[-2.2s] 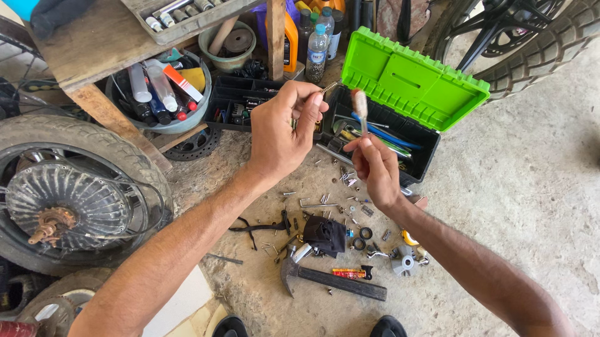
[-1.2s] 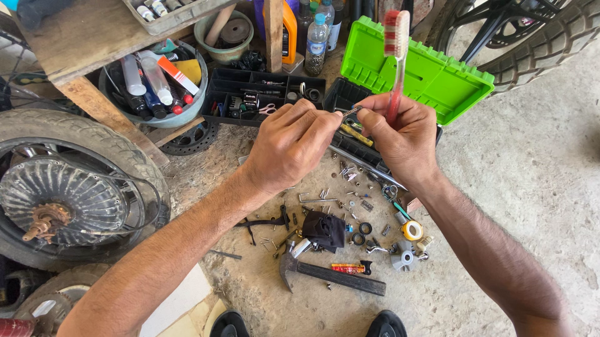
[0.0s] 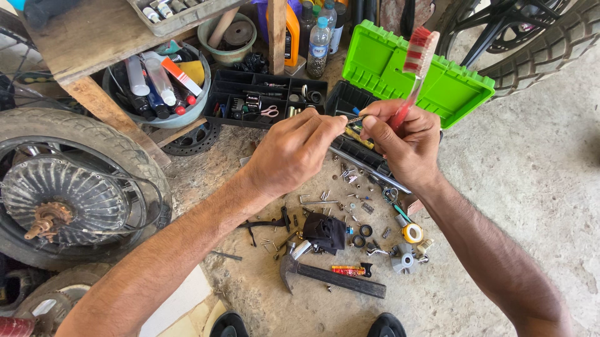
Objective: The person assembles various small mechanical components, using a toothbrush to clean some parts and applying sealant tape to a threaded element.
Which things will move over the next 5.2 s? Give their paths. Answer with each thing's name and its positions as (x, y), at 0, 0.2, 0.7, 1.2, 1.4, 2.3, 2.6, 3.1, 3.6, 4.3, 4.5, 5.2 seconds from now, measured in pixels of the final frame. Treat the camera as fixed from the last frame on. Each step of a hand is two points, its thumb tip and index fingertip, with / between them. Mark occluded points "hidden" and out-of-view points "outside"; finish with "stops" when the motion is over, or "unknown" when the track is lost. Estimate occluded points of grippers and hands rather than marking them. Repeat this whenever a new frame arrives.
red and clear toothbrush: (415, 85) (406, 84) (348, 137) (340, 131) (336, 140) (308, 189) (326, 209) stops
small metal drill bit: (354, 120) (351, 115) (335, 96) (336, 92) (309, 85) (291, 116) (290, 118) (293, 114) (327, 129) (323, 123) (325, 128) (325, 150)
black cloth: (324, 231) (324, 231) (324, 231) (324, 231) (324, 231) (324, 231) (318, 236) (324, 209) (341, 153) (331, 161) (338, 154) (343, 161)
left hand: (333, 132)/(340, 121) (339, 125)/(337, 118) (326, 107)/(324, 107) (323, 104)/(324, 105) (302, 94)/(304, 102) (288, 120)/(286, 127) (286, 122)/(285, 127) (286, 117)/(284, 123) (317, 135)/(309, 131) (325, 133)/(318, 116) (321, 136)/(317, 121) (319, 156)/(312, 152)
right hand: (370, 121)/(365, 116) (366, 118)/(360, 113) (362, 139)/(340, 148) (357, 132)/(335, 145) (354, 139)/(338, 154) (315, 211)/(321, 208) (313, 236)/(317, 219) (323, 204)/(328, 193) (343, 140)/(345, 120) (333, 145)/(333, 117) (339, 144)/(336, 122) (334, 164)/(330, 133)

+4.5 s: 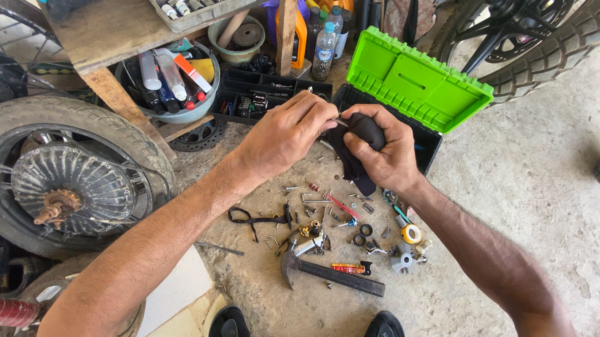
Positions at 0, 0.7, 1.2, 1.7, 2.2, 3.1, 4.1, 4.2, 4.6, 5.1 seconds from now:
small metal drill bit: (339, 122) (336, 144) (314, 96) (327, 101) (326, 95) (305, 106) hidden hidden hidden hidden
black cloth: (358, 142) (363, 148) (371, 125) (359, 130) (360, 135) (336, 191) (335, 219) stops
left hand: (335, 130)/(332, 115) (330, 150)/(324, 146) (320, 107)/(323, 110) (341, 117)/(343, 122) (341, 110)/(341, 113) (311, 116)/(312, 120) (319, 126)/(315, 125) (321, 127)/(318, 126) (320, 133)/(317, 132) (322, 133)/(316, 136)
right hand: (350, 139)/(348, 117) (345, 157)/(343, 127) (369, 111)/(377, 90) (347, 126)/(359, 100) (349, 134)/(363, 105) (322, 185)/(323, 166) (326, 153)/(330, 150) (329, 145)/(332, 142) (335, 129)/(335, 130) (341, 131)/(341, 131)

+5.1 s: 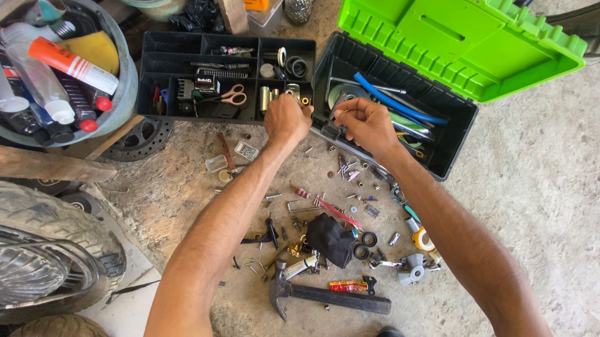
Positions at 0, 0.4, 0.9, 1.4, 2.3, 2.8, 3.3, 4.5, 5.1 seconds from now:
white sealant tape spool: (426, 239) (426, 239) (426, 239) (426, 239) (420, 233) (422, 213) (408, 213) (337, 329) (311, 286)
yellow tape cover ring: (423, 240) (423, 240) (423, 240) (423, 240) (418, 233) (422, 218) (403, 207) (347, 321) (323, 275)
left hand: (310, 110)/(301, 115) (304, 106)/(297, 109) (335, 146)/(325, 147) (371, 178)/(361, 179) (403, 232)/(404, 232) (405, 221)/(413, 211) (384, 206)/(390, 195) (304, 257)/(325, 230) (294, 234)/(293, 193)
right hand: (337, 116)/(337, 112) (350, 120)/(351, 117) (375, 164)/(376, 158) (412, 201)/(415, 189) (432, 216)/(433, 205) (427, 205)/(427, 195) (418, 191)/(400, 169) (386, 275)/(357, 248) (340, 246)/(337, 218)

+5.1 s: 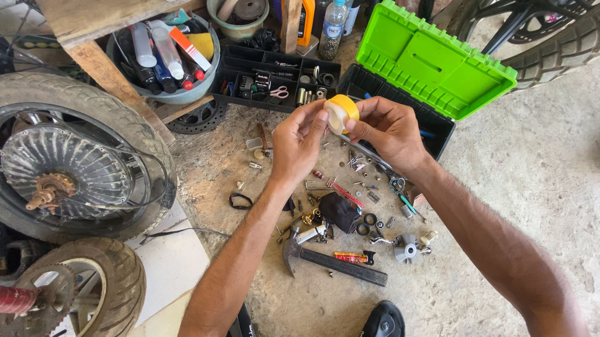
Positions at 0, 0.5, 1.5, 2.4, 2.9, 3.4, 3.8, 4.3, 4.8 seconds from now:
white sealant tape spool: (337, 116) (335, 112) (349, 99) (369, 87) (358, 115) (353, 115) (347, 113) (355, 115) (353, 119)
yellow tape cover ring: (344, 111) (342, 107) (408, 80) (437, 94) (389, 112) (369, 115) (360, 109) (355, 113) (353, 117)
left hand: (326, 116)/(326, 101) (334, 120)/(326, 98) (331, 109)/(332, 73) (333, 96)/(342, 61) (336, 141)/(345, 84) (354, 147)/(351, 84) (356, 138)/(343, 84) (335, 116)/(333, 96) (332, 116)/(331, 106)
right hand: (351, 125)/(350, 114) (348, 125)/(348, 111) (380, 114)/(387, 104) (462, 93)/(398, 67) (399, 121)/(386, 83) (361, 139)/(364, 94) (367, 116)/(350, 96) (367, 114)/(347, 99) (363, 116)/(344, 100)

